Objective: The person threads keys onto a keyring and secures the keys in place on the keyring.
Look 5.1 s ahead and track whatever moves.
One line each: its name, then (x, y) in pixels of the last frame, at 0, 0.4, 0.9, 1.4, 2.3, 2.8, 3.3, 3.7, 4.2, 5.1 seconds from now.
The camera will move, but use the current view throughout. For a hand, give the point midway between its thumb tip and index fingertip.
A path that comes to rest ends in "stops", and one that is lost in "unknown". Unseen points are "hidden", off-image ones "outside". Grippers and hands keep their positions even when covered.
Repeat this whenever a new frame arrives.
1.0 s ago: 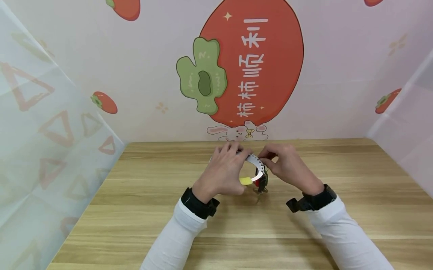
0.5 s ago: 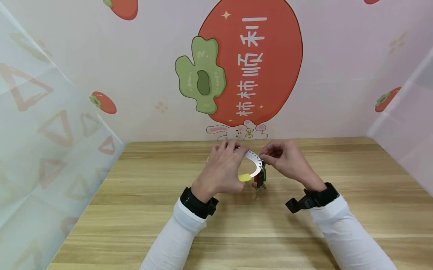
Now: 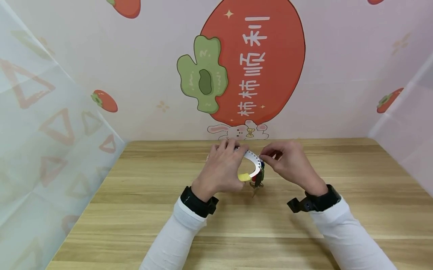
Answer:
right hand: (258, 158) (260, 158) (262, 157) (263, 161) (262, 156) (261, 154) (262, 155) (260, 153) (261, 154) (262, 150)

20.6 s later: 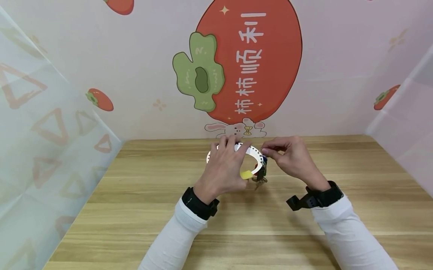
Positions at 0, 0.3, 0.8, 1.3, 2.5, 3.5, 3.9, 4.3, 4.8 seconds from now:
round metal key organizer with yellow grip and keys: (244, 162) (244, 163) (244, 163) (245, 162) (244, 162) (247, 166) (250, 169) (248, 167) (247, 165)

